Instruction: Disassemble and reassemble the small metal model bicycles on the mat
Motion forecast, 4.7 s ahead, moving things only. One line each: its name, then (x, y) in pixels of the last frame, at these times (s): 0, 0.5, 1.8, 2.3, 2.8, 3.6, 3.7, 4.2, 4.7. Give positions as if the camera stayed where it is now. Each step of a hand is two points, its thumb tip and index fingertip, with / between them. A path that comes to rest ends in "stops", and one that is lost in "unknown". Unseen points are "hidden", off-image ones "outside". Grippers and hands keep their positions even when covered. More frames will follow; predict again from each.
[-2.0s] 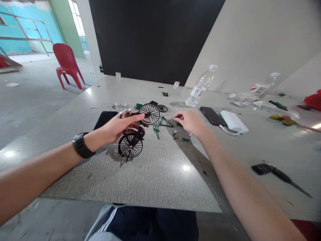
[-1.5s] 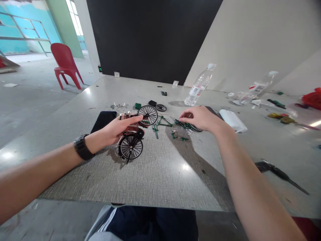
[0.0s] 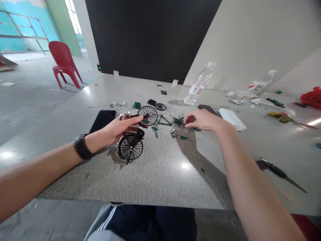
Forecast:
right hand: (187, 126)/(185, 127) (183, 127)/(183, 129) (175, 116)/(174, 118) (175, 119)/(173, 120) (174, 120)/(173, 122) (172, 119)/(168, 119) (171, 118)/(168, 120) (171, 117)/(168, 119) (179, 120)/(177, 121)

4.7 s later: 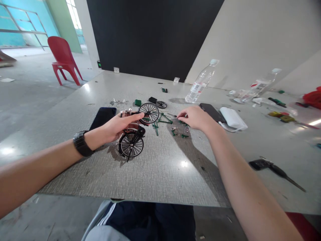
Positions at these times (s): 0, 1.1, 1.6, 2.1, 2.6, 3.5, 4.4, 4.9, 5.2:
black model bicycle: (136, 129) (136, 129) (136, 129) (136, 129) (136, 129) (136, 129) (136, 130) (134, 120) (134, 117)
small silver metal part: hidden hidden hidden hidden hidden (172, 100) (168, 103) (164, 106) (161, 109)
left hand: (146, 114)/(145, 120) (146, 115)/(145, 119) (146, 114)/(144, 118) (146, 114)/(145, 118) (146, 114)/(145, 118) (146, 114)/(145, 119) (146, 114)/(145, 119) (142, 105)/(141, 106) (142, 102)/(140, 105)
right hand: (180, 118)/(178, 120) (177, 118)/(174, 119) (177, 118)/(174, 119) (178, 120)/(174, 121) (179, 119)/(176, 120) (177, 102)/(172, 100) (169, 104)/(168, 103) (164, 106)/(163, 106) (161, 108)/(163, 107)

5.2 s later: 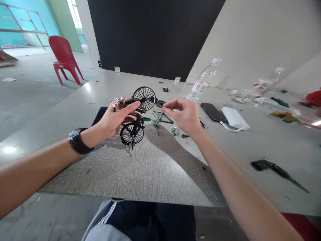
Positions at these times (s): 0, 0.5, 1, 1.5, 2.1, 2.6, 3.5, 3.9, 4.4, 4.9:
black model bicycle: (134, 116) (133, 111) (135, 111) (136, 110) (137, 109) (137, 109) (137, 108) stops
small silver metal part: (162, 108) (156, 108) (153, 108) (152, 109) (152, 109) (153, 107) stops
right hand: (162, 107)/(164, 107) (155, 108)/(158, 106) (152, 110)/(155, 112) (152, 111)/(153, 113) (151, 113)/(153, 116) (152, 112)/(153, 114) (152, 113)/(151, 116) (150, 115)/(151, 115) stops

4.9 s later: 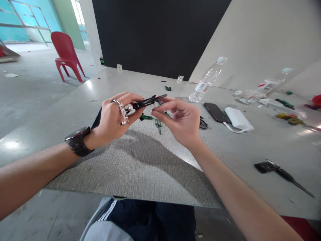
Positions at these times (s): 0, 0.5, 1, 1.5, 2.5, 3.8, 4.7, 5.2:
black model bicycle: (139, 105) (139, 107) (139, 106) (139, 107) (141, 109) (142, 111) stops
left hand: (143, 108)/(143, 104) (141, 110)/(143, 107) (142, 109)/(144, 105) (142, 109)/(145, 106) (144, 111)/(148, 106) (143, 114)/(155, 103) (142, 115)/(153, 102) (143, 116)/(154, 105)

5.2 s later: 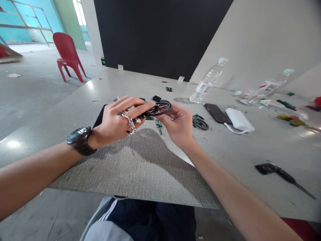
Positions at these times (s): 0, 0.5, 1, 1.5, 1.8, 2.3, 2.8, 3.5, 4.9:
black model bicycle: (143, 114) (143, 114) (142, 116) (139, 122) (139, 124) (138, 124) (140, 123) (145, 110) (152, 104)
left hand: (144, 117)/(155, 106) (148, 116)/(156, 108) (149, 117)/(151, 109) (148, 120)/(150, 118) (148, 120)/(148, 121) (148, 121)/(148, 122) (148, 119)/(149, 117) (151, 116)/(154, 103) (158, 117)/(157, 123)
right hand: (152, 113)/(155, 114) (157, 112)/(162, 104) (161, 111)/(156, 113) (158, 112)/(155, 115) (159, 114)/(155, 117) (158, 116)/(155, 119) (154, 118)/(155, 103) (160, 111)/(163, 108) (168, 109)/(161, 108)

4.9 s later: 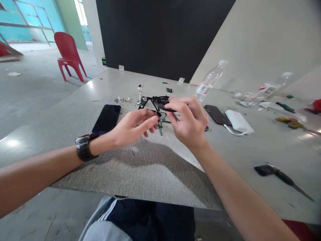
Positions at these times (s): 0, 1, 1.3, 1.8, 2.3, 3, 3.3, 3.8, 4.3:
black model bicycle: (153, 104) (143, 113) (145, 113) (148, 117) stops
left hand: (160, 118)/(158, 123) (151, 115)/(152, 118) (152, 119)/(151, 122) (153, 123)/(152, 125) stops
right hand: (169, 110)/(162, 109) (157, 119)/(157, 112) (176, 104)/(173, 105) (178, 116)/(176, 116) (179, 115)/(178, 117) (179, 120)/(181, 121) (184, 120)/(185, 121) (185, 124)/(184, 126) (181, 130)/(182, 129)

